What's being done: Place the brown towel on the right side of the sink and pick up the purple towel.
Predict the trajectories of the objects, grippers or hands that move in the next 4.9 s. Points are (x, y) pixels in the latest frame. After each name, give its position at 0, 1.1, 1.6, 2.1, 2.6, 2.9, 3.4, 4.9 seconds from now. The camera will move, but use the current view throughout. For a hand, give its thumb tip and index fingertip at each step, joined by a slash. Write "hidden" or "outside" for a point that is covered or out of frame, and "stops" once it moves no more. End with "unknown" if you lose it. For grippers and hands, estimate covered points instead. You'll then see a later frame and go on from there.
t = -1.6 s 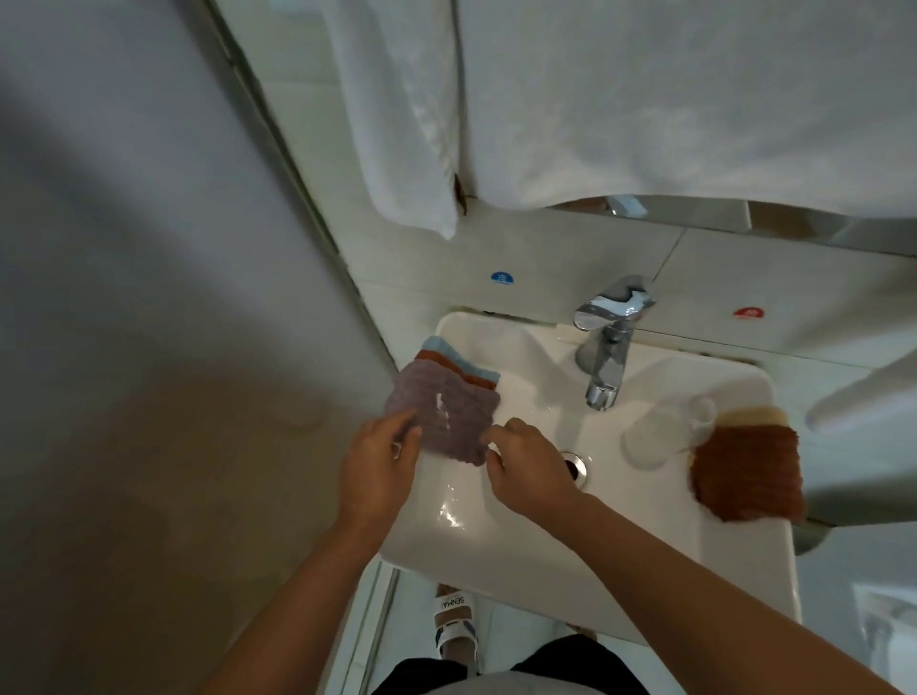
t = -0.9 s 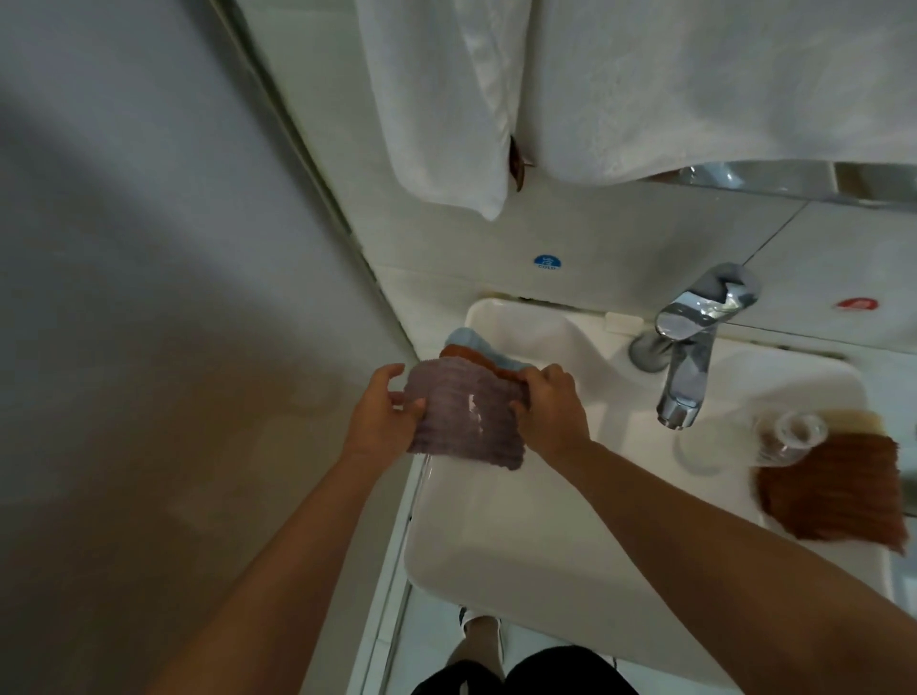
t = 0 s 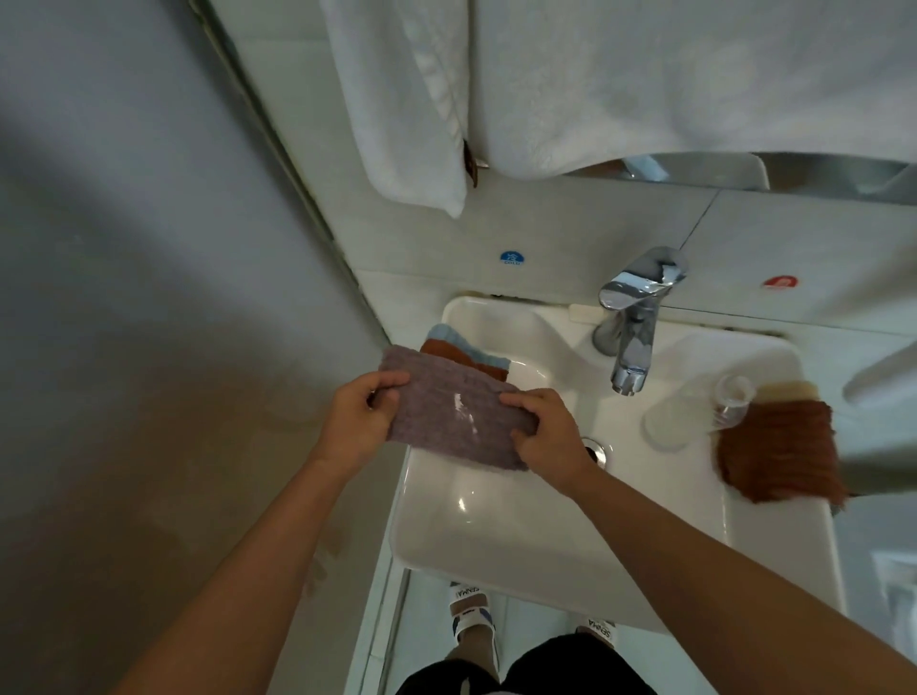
purple towel: (456, 408) (594, 477) (594, 481) (596, 483) (595, 481) (592, 479) (581, 464) (578, 465)
chrome faucet handle: (640, 279) (640, 279) (640, 279) (637, 271) (631, 267) stops
left hand: (392, 392)/(408, 378) (534, 463)/(547, 440) (592, 383)/(602, 344) (600, 365)/(628, 323) (599, 359)/(631, 319) (519, 407)/(532, 390) (527, 449)/(536, 428) (597, 339)/(640, 305)
right hand: (522, 437)/(503, 401) (649, 518)/(652, 486) (645, 481)/(646, 451) (655, 490)/(645, 455) (660, 494)/(652, 464) (657, 500)/(650, 489) (618, 503)/(622, 452) (639, 518)/(627, 474)

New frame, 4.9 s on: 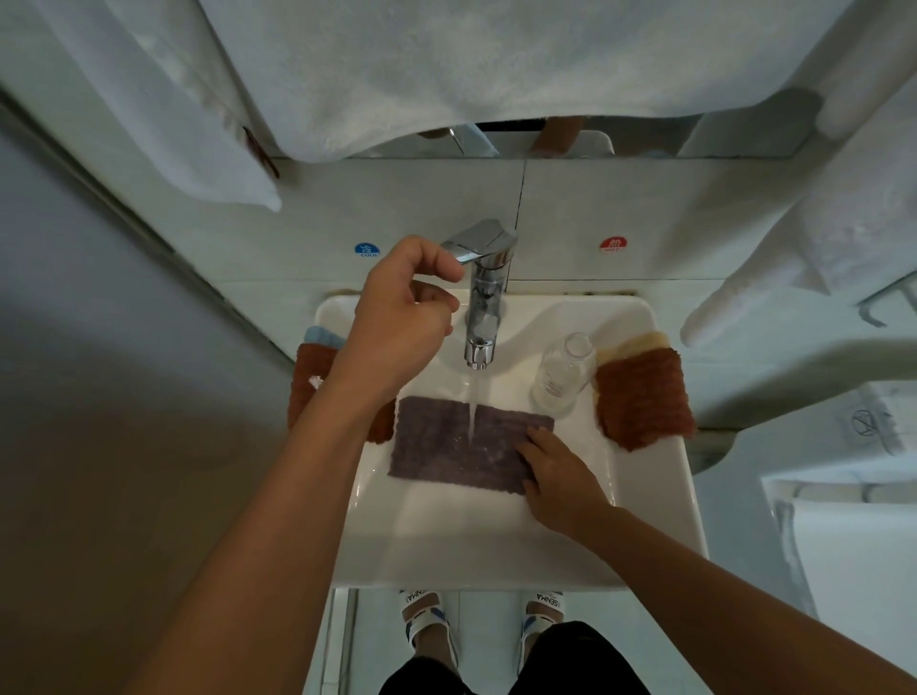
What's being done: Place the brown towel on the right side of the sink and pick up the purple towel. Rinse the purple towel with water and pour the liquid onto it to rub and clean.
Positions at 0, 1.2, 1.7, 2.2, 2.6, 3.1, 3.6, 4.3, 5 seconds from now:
purple towel: (470, 446) (476, 470) (496, 461) (465, 466) (481, 471) (476, 475) (482, 477) (496, 471) (477, 456)
left hand: (431, 316)/(455, 277) (445, 486)/(438, 439) (470, 486)/(459, 432) (437, 493)/(415, 437) (437, 476)/(438, 445) (434, 324)/(429, 236) (429, 360)/(421, 278) (449, 487)/(444, 443) (439, 459)/(461, 425)
right hand: (532, 486)/(520, 446) (519, 498)/(517, 444) (539, 486)/(541, 434) (505, 490)/(502, 436) (524, 491)/(520, 450) (514, 459)/(512, 434) (526, 457)/(524, 433) (539, 461)/(539, 444) (533, 396)/(571, 353)

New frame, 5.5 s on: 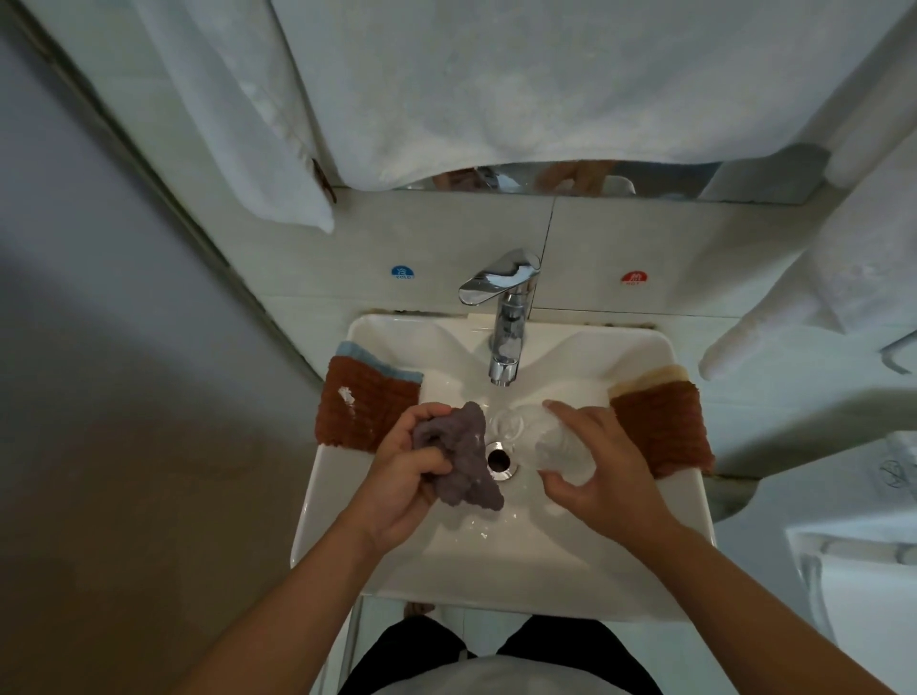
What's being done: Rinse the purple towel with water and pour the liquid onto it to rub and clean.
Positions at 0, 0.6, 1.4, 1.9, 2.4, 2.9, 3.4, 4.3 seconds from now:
purple towel: (460, 456) (471, 440) (469, 441) (473, 441) (479, 439) (480, 435) (479, 432) (471, 425)
clear plastic bottle: (546, 437) (564, 415) (591, 404) (598, 397) (599, 393) (601, 389) (582, 407) (591, 394)
left hand: (451, 471)/(455, 417) (473, 455)/(471, 393) (477, 465)/(472, 398) (482, 463)/(477, 396) (486, 460)/(480, 393) (488, 455)/(484, 390) (486, 446)/(475, 386) (471, 444)/(462, 384)
right hand: (544, 472)/(550, 404) (570, 445)/(557, 378) (598, 427)/(575, 357) (602, 417)/(578, 352) (608, 412)/(583, 348) (607, 410)/(585, 344) (588, 434)/(577, 365) (565, 414)/(600, 374)

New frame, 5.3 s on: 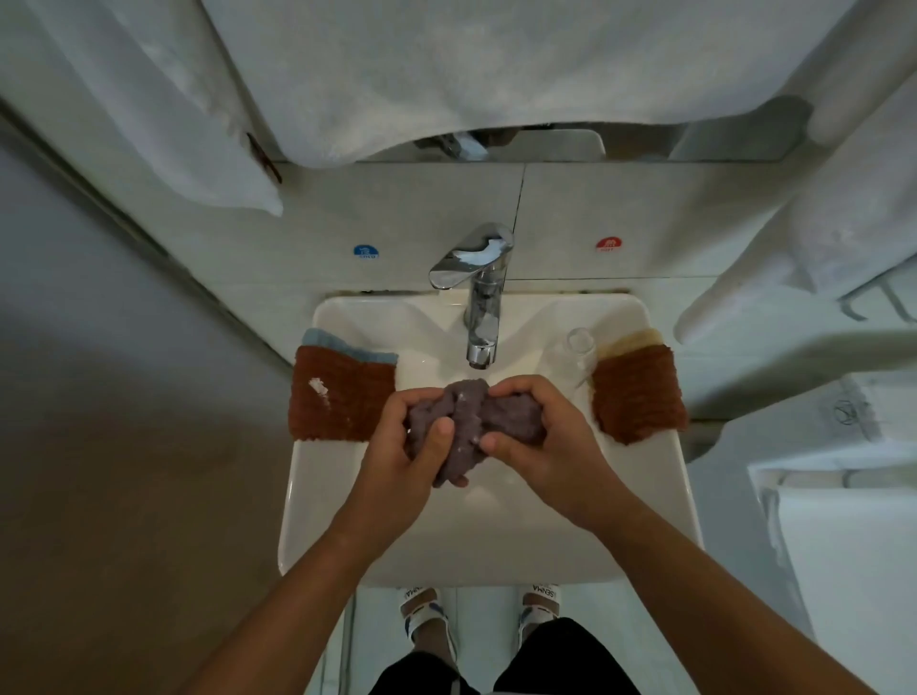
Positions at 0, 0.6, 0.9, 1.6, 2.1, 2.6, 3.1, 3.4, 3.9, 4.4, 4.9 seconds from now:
purple towel: (470, 426) (480, 423) (483, 430) (486, 427) (482, 437) (490, 432) (481, 430) (478, 429) (491, 422) (473, 427) (477, 436)
left hand: (446, 417)/(442, 395) (454, 402)/(469, 395) (463, 391)/(470, 403) (477, 414)/(496, 437) (473, 415)/(478, 423) (477, 396)/(493, 408) (469, 393)/(480, 405) (465, 388)/(471, 410) (461, 400)/(475, 413) (445, 382)/(443, 392) (454, 394)/(466, 409)
right hand: (480, 441)/(494, 398) (489, 419)/(487, 405) (484, 416)/(485, 412) (494, 384)/(486, 393) (483, 424)/(481, 427) (497, 401)/(488, 411) (482, 413)/(473, 423) (477, 415)/(469, 425) (500, 377)/(492, 392) (472, 428)/(469, 390) (479, 423)/(482, 442)

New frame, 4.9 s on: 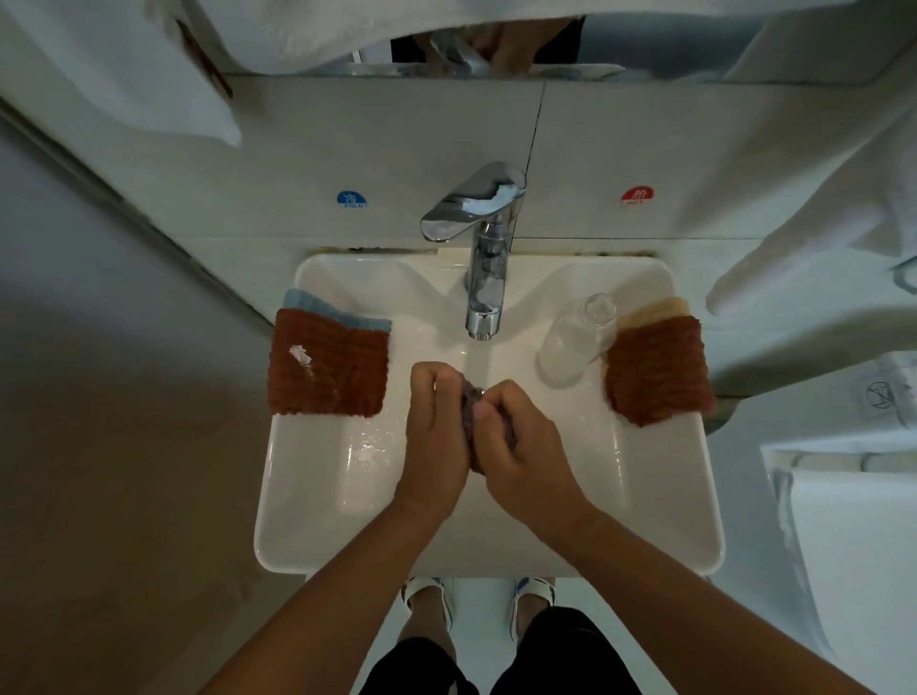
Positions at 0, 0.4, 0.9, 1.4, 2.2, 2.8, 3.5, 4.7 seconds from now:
purple towel: (476, 417) (484, 406) (481, 404) (473, 405) (475, 402) (472, 418) (481, 404) (498, 386)
left hand: (450, 368)/(463, 385) (468, 372)/(480, 393) (463, 362)/(478, 380) (466, 363)/(479, 394) (458, 371)/(477, 392) (459, 377)/(471, 397) (447, 361)/(467, 383) (477, 366)/(483, 397)
right hand: (478, 402)/(481, 424) (495, 371)/(488, 394) (488, 380)/(485, 405) (481, 377)/(482, 389) (489, 380)/(486, 406) (482, 388)/(479, 415) (473, 394)/(475, 384) (509, 353)/(498, 369)

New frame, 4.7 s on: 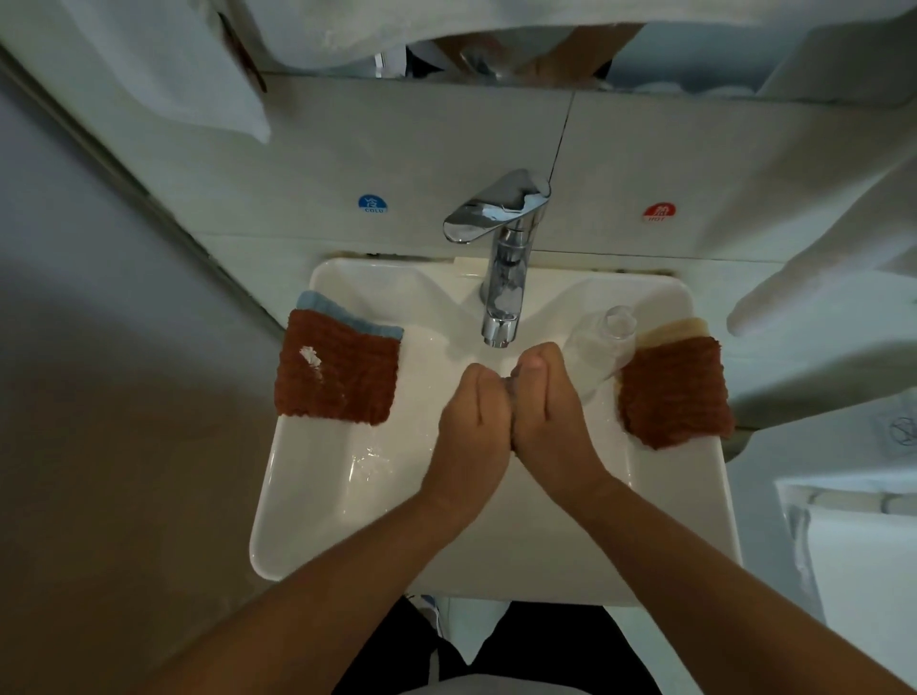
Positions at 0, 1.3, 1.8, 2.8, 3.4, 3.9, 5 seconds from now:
purple towel: (512, 396) (484, 411) (499, 396) (526, 405) (504, 408) (506, 391) (486, 410)
left hand: (490, 374)/(495, 406) (471, 373)/(479, 394) (468, 357)/(481, 383) (511, 367)/(511, 395) (477, 374)/(480, 361) (490, 384)/(505, 400) (471, 377)/(479, 401)
right hand: (525, 362)/(512, 378) (497, 387)/(487, 411) (498, 391)/(516, 373) (542, 372)/(530, 399) (522, 380)/(521, 373) (523, 359)/(514, 383) (492, 384)/(485, 405)

